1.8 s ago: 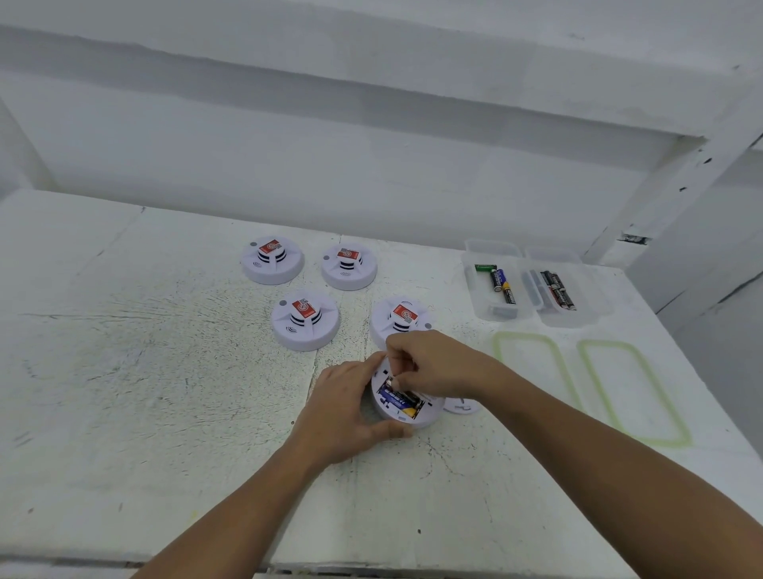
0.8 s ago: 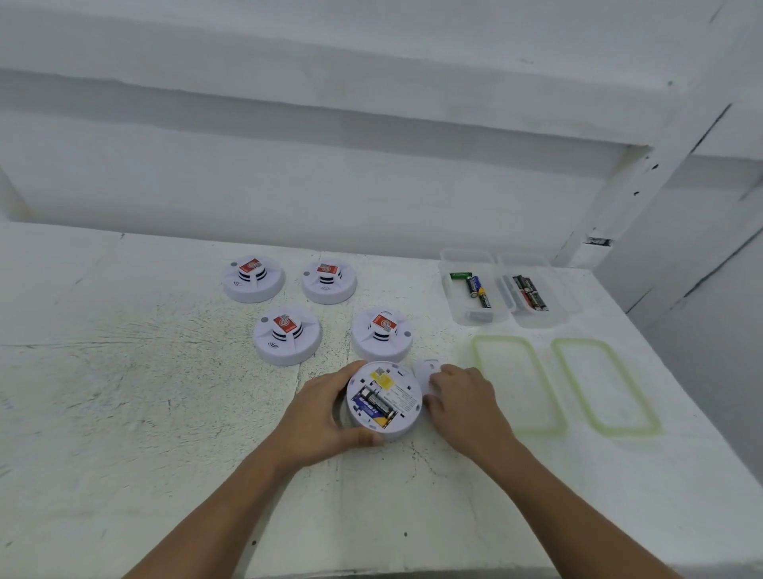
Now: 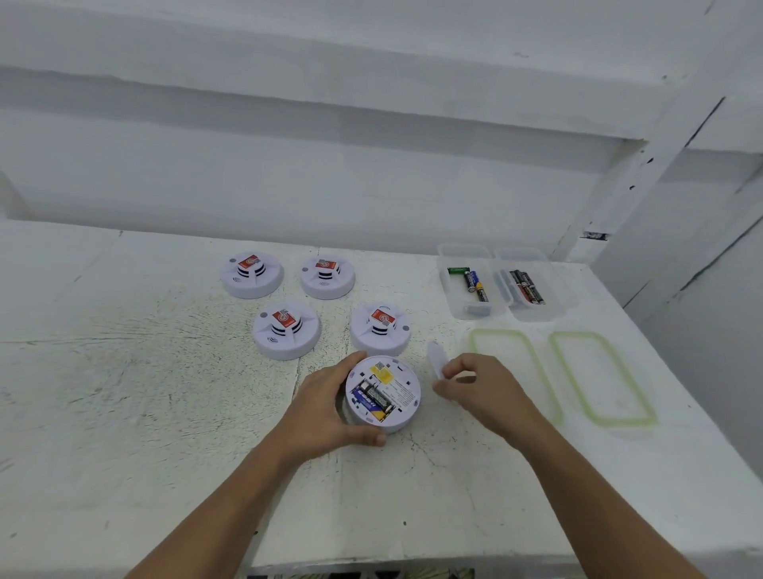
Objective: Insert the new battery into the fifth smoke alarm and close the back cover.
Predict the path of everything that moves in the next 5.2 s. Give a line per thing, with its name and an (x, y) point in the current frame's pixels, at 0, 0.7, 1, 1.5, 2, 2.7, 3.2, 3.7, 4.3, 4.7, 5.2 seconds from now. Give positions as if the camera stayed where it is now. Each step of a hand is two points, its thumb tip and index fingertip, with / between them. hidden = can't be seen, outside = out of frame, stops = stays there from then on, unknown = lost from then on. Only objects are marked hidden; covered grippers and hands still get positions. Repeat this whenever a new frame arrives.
white round smoke alarm: (383, 393) (381, 396) (379, 395) (379, 394) (378, 392) (379, 393) (378, 391) (380, 394) (407, 360) (403, 364) (401, 374)
white round back cover: (438, 362) (381, 387) (378, 388) (378, 388) (379, 386) (378, 387) (377, 387) (380, 388) hidden hidden hidden
left hand: (389, 444)/(381, 367) (384, 441)/(379, 363) (384, 442)/(379, 363) (386, 441)/(379, 361) (384, 445)/(379, 360) (386, 444)/(377, 361) (386, 441)/(372, 358) (388, 441)/(376, 363) (373, 366)/(381, 369) (372, 369)/(373, 363) (368, 379)/(370, 375)
right hand: (430, 382)/(442, 380) (411, 396)/(391, 390) (390, 405)/(390, 397) (395, 404)/(390, 393) (385, 409)/(366, 376) (384, 409)/(362, 383) (390, 400)/(360, 385) (399, 402)/(365, 379) (428, 354)/(415, 333) (426, 358)/(407, 348) (425, 366)/(407, 355)

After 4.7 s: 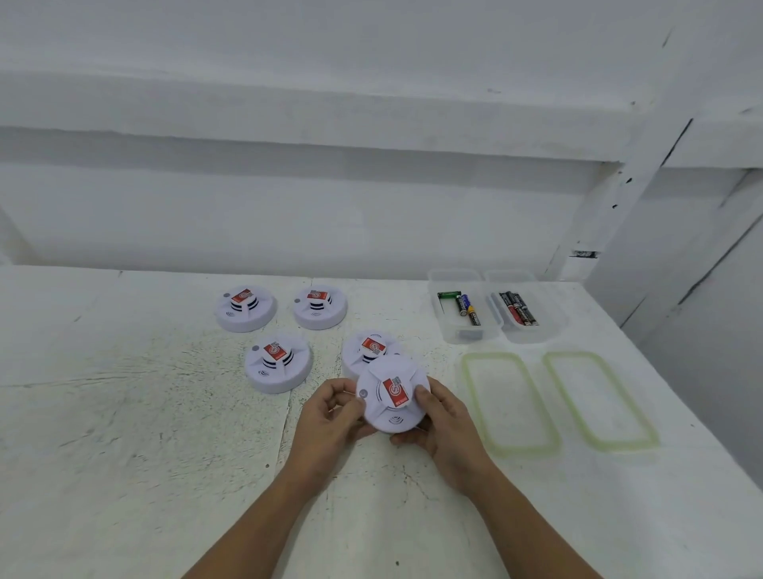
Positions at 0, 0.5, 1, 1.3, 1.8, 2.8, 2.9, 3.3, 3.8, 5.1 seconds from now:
left hand: (361, 400)/(362, 393) (358, 410)/(360, 406) (359, 410)/(359, 408) (359, 412)/(358, 409) (364, 417)/(360, 404) (362, 415)/(362, 404) (362, 416)/(362, 404) (364, 415)/(362, 404) (361, 415)/(364, 404) (367, 405)/(364, 398)
right hand: (414, 386)/(395, 377) (414, 394)/(396, 384) (413, 395)/(396, 385) (414, 396)/(397, 387) (413, 396)/(399, 387) (416, 398)/(399, 390) (415, 398)/(399, 392) (415, 398)/(399, 392) (416, 399)/(400, 392) (413, 406)/(397, 398)

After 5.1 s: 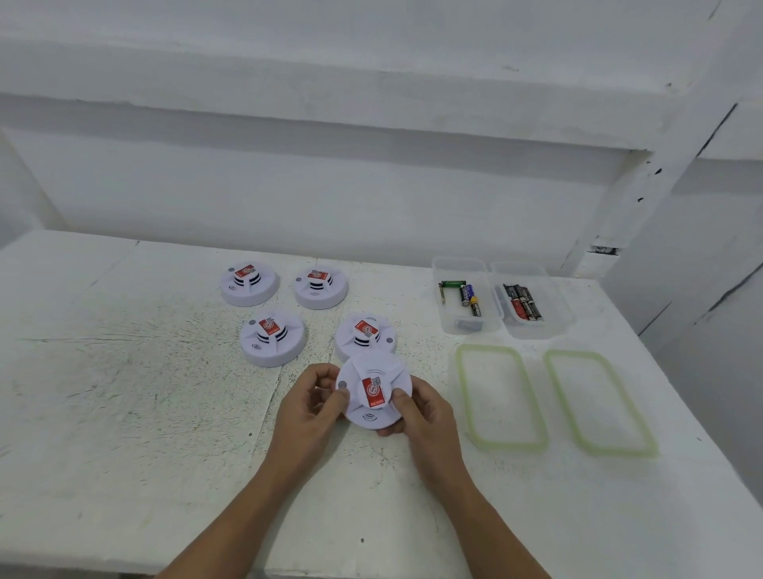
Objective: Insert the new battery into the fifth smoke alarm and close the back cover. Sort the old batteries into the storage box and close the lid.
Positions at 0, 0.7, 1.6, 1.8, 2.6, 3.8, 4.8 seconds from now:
white round smoke alarm: (373, 389) (388, 275) (395, 289) stops
clear box with mixed-colour batteries: (464, 297) (464, 297) (464, 297) (464, 297) (464, 297) (463, 294) (469, 401)
clear lid with green rim: (501, 396) (501, 396) (501, 396) (501, 396) (491, 409) (516, 345) (507, 304)
left hand: (347, 384)/(347, 377) (365, 269)/(369, 257) (385, 293)/(380, 271) (377, 280)/(377, 261) (445, 380)/(442, 374) (448, 303)/(442, 306) (444, 396)/(424, 422)
right hand: (395, 390)/(381, 380) (400, 281)/(410, 255) (400, 297)/(404, 281) (409, 304)/(407, 280) (537, 384)/(543, 377) (584, 338)/(572, 346) (580, 310)/(574, 324)

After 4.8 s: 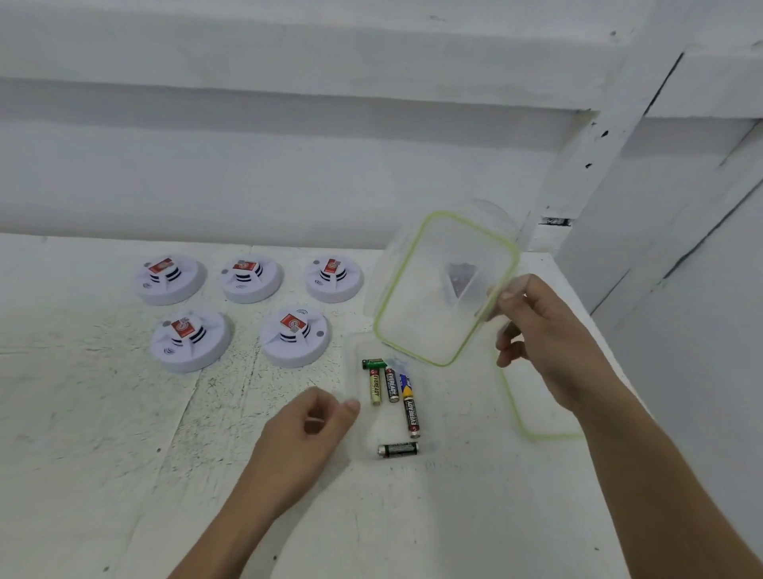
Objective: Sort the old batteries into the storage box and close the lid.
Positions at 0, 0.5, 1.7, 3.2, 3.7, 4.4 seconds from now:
clear box with mixed-colour batteries: (390, 400) (386, 404) (392, 408) (405, 360) (403, 361) (402, 372)
clear lid with green rim: (445, 288) (390, 358) (390, 392) (405, 347) (402, 350) (403, 364)
left hand: (356, 399)/(338, 428) (340, 345)/(348, 346) (358, 392)/(337, 367) (356, 366)/(329, 344) (351, 359)/(357, 347) (348, 340)/(345, 328)
right hand: (504, 295)/(498, 310) (456, 357)/(433, 347) (416, 389)/(428, 355) (449, 345)/(466, 341) (439, 349)/(457, 340) (431, 388)/(455, 335)

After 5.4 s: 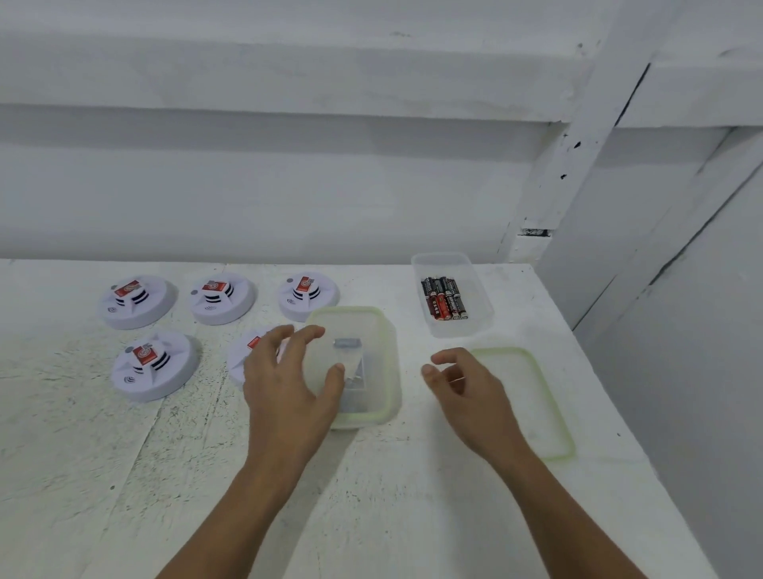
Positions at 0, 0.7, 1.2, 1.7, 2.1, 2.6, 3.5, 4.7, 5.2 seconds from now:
clear box with black and red batteries: (447, 296) (456, 294) (474, 331) (499, 386) (502, 389) (502, 389) (502, 391) (500, 374) (512, 360)
clear lid with green rim: (521, 404) (536, 405) (585, 393) (588, 343) (572, 280) (532, 334) (501, 381) (500, 367) (511, 351)
left hand: (336, 363)/(321, 329) (441, 313)/(422, 292) (459, 349)/(447, 325) (490, 407)/(462, 371) (460, 260)/(482, 297) (473, 331)/(475, 325) (470, 372)/(442, 351) (474, 337)/(468, 315) (470, 358)/(434, 338)
right hand: (425, 365)/(429, 361) (582, 380)/(575, 364) (618, 347)/(606, 355) (613, 304)/(605, 314) (604, 260)/(595, 263) (591, 362)/(572, 333) (524, 367)/(531, 345) (520, 331)/(526, 308) (548, 341)/(569, 339)

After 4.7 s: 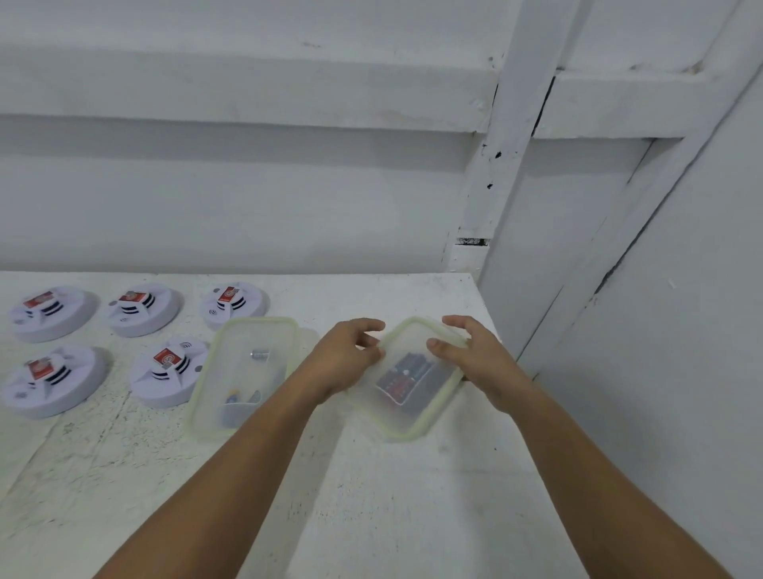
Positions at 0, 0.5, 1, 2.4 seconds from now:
clear box with mixed-colour batteries: (246, 382) (246, 382) (246, 382) (302, 294)
clear box with black and red batteries: (405, 383) (415, 368) (411, 364) (387, 293)
clear lid with green rim: (243, 375) (243, 375) (243, 375) (301, 285)
clear lid with green rim: (405, 376) (415, 359) (409, 356) (388, 285)
left hand: (381, 345)/(381, 323) (370, 367)/(340, 347) (364, 366)/(363, 350) (334, 308)/(311, 278)
right hand: (426, 338)/(440, 315) (454, 348)/(481, 346) (456, 346)/(458, 357) (378, 310)/(384, 282)

